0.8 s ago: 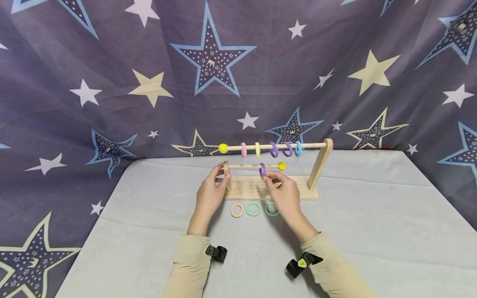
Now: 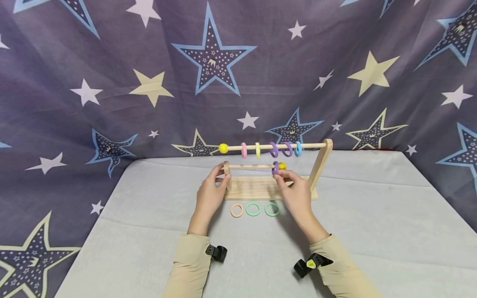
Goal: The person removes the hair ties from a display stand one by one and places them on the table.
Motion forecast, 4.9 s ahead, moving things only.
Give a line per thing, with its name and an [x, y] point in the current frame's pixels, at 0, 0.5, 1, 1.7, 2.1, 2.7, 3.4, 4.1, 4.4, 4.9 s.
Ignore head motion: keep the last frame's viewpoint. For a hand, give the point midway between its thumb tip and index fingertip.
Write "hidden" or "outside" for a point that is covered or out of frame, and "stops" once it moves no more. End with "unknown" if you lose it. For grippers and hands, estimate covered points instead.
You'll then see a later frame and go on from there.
purple hair tie: [276, 168] [280, 168] [282, 168] [288, 166] [288, 167] [289, 170] [293, 175] [295, 182] [296, 188] [294, 197]
right hand: [271, 174] [276, 174] [279, 173] [283, 173] [284, 173] [286, 175] [292, 182] [295, 189] [295, 193] [294, 201]

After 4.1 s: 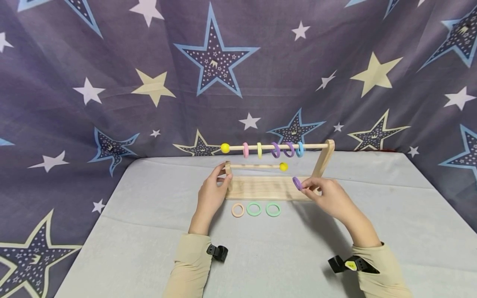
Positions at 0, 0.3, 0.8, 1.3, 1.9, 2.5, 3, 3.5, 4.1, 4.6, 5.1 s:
purple hair tie: [297, 183] [297, 189] [295, 197] [296, 203] [296, 206] stops
right hand: [297, 189] [296, 194] [295, 202] [297, 207] [296, 209] [294, 209] [297, 195] [305, 182] [315, 173] [323, 169] [322, 167]

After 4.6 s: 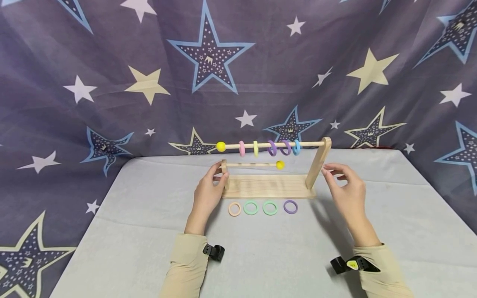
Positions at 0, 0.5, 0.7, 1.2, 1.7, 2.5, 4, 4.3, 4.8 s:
right hand: [320, 167] [319, 165] [317, 165] [314, 163] [312, 164] stops

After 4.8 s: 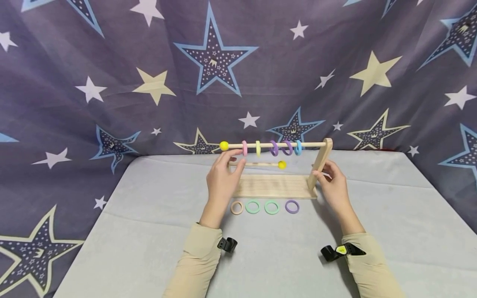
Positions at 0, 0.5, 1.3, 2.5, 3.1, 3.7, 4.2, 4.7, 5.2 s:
pink hair tie: [244, 147] [244, 147] [244, 148] [239, 148] [234, 147] [228, 147] [226, 147] [222, 146] [219, 150]
left hand: [239, 155] [240, 155] [238, 154] [231, 153] [228, 153] [223, 153] [220, 153] [218, 152] [216, 156]

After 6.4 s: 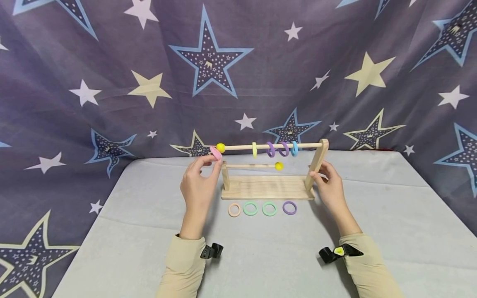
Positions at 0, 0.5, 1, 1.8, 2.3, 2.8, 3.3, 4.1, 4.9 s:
pink hair tie: [215, 153] [225, 155] [241, 160] [259, 170] [271, 181] [279, 190] [286, 200] [293, 208] [292, 217]
left hand: [214, 159] [222, 161] [234, 168] [253, 178] [264, 187] [272, 196] [277, 205] [284, 210] [282, 218]

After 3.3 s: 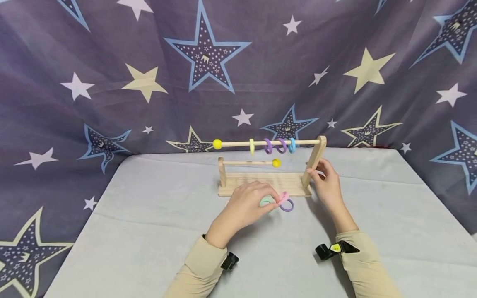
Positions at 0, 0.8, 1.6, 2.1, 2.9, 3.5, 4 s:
pink hair tie: [283, 198] [290, 205] [289, 214] [288, 218] stops
left hand: [274, 203] [281, 208] [279, 215] [278, 220] [279, 211] [274, 199] [269, 185]

